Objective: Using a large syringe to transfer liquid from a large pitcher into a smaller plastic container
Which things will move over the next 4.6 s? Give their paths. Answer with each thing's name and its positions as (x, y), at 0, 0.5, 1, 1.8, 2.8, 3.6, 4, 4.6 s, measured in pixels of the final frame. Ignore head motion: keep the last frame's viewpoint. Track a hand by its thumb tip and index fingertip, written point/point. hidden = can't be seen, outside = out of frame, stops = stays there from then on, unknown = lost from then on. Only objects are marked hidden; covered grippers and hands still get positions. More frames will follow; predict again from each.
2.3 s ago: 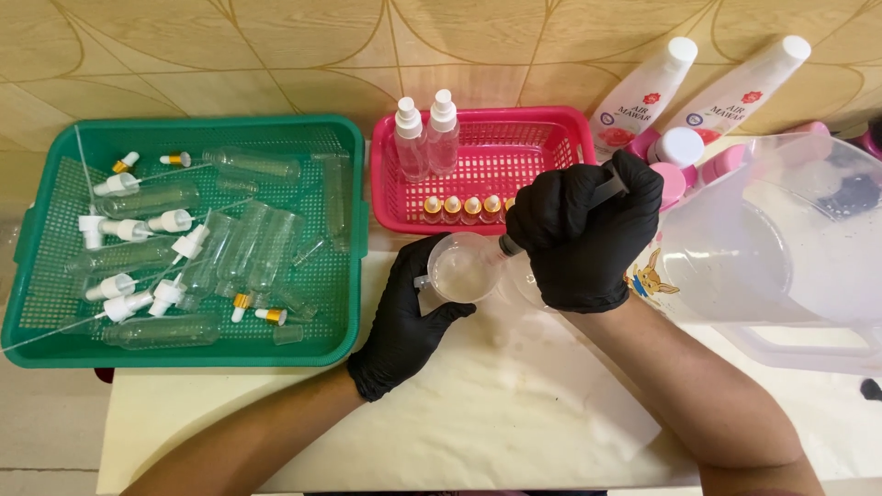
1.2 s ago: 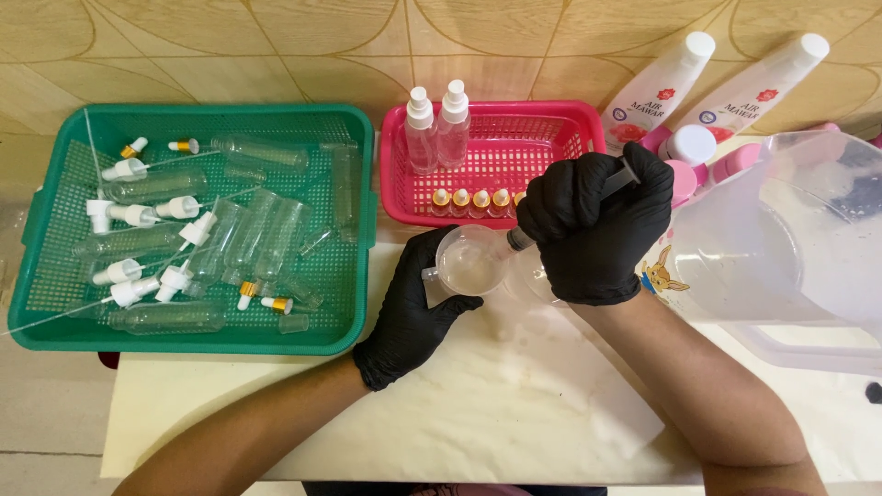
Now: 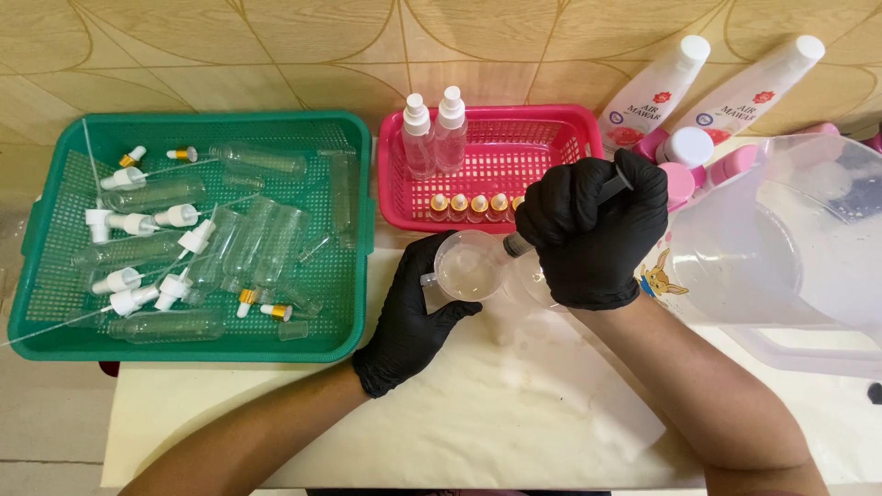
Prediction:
right hand: (633, 162)/(589, 218) (642, 165)/(591, 212) (650, 165)/(591, 208) (660, 167)/(590, 203) (630, 135)/(586, 210) (612, 150)/(583, 219) stops

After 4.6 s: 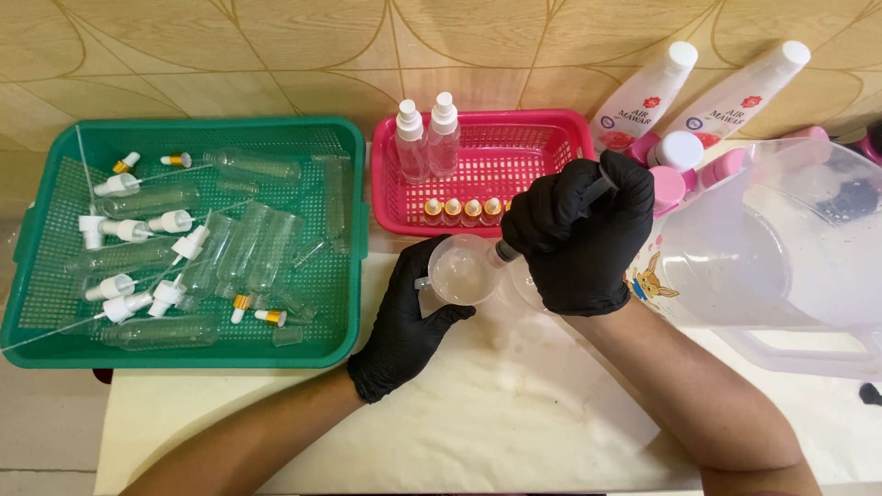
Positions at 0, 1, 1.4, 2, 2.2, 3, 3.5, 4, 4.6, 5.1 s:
right hand: (600, 157)/(573, 222) (593, 159)/(568, 225) (595, 159)/(570, 224) (597, 161)/(570, 223) (596, 161)/(570, 223) (598, 164)/(569, 224) (598, 162)/(573, 217) (593, 166)/(572, 197) (588, 165)/(572, 189) (579, 166)/(567, 193)

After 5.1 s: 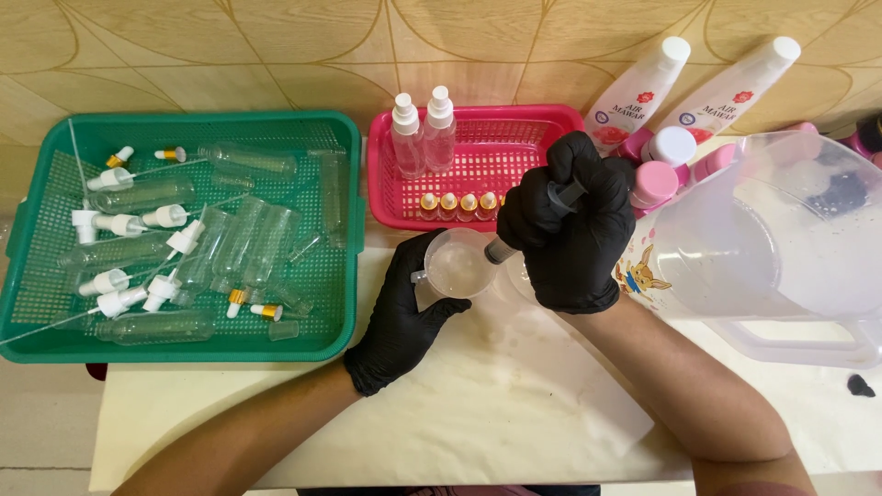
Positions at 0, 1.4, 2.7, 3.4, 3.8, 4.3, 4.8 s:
large clear plastic syringe: (532, 223) (881, 236) (827, 211) (821, 230) (804, 227) (801, 237) (804, 235)
left hand: (470, 296)/(442, 235) (607, 297)/(629, 268) (829, 212)/(804, 187) (758, 214)/(778, 238) (746, 208)/(756, 228) (746, 212)/(759, 235) (751, 225)/(770, 248)
right hand: (575, 159)/(563, 186) (782, 217)/(854, 171) (826, 228)/(859, 202) (820, 237)/(853, 256) (837, 228)/(850, 209) outside outside

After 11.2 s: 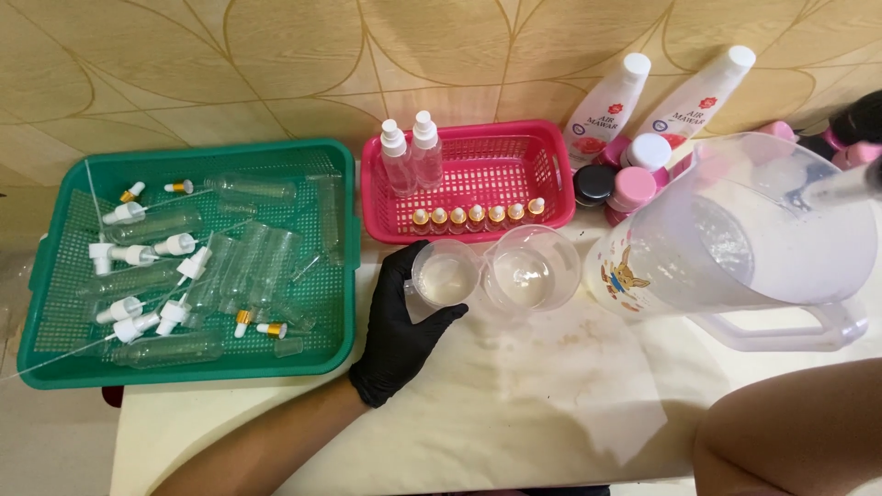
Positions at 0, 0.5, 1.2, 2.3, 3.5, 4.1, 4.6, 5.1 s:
large clear plastic syringe: hidden (699, 251) (529, 191) (536, 194) (548, 191) stops

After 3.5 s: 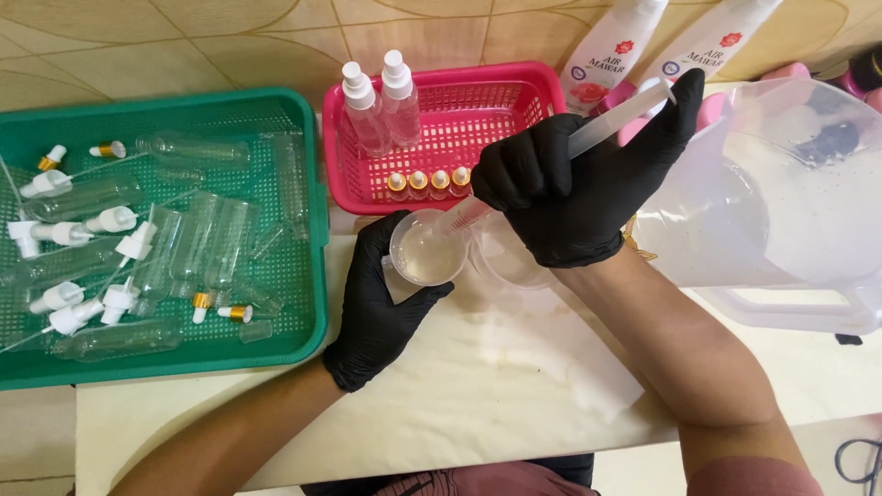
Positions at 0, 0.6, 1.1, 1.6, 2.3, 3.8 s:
right hand: (679, 82)/(578, 187) (683, 86)/(580, 182) (678, 87)/(577, 180) (674, 85)/(579, 176) (660, 73)/(576, 181) (649, 80)/(572, 176)

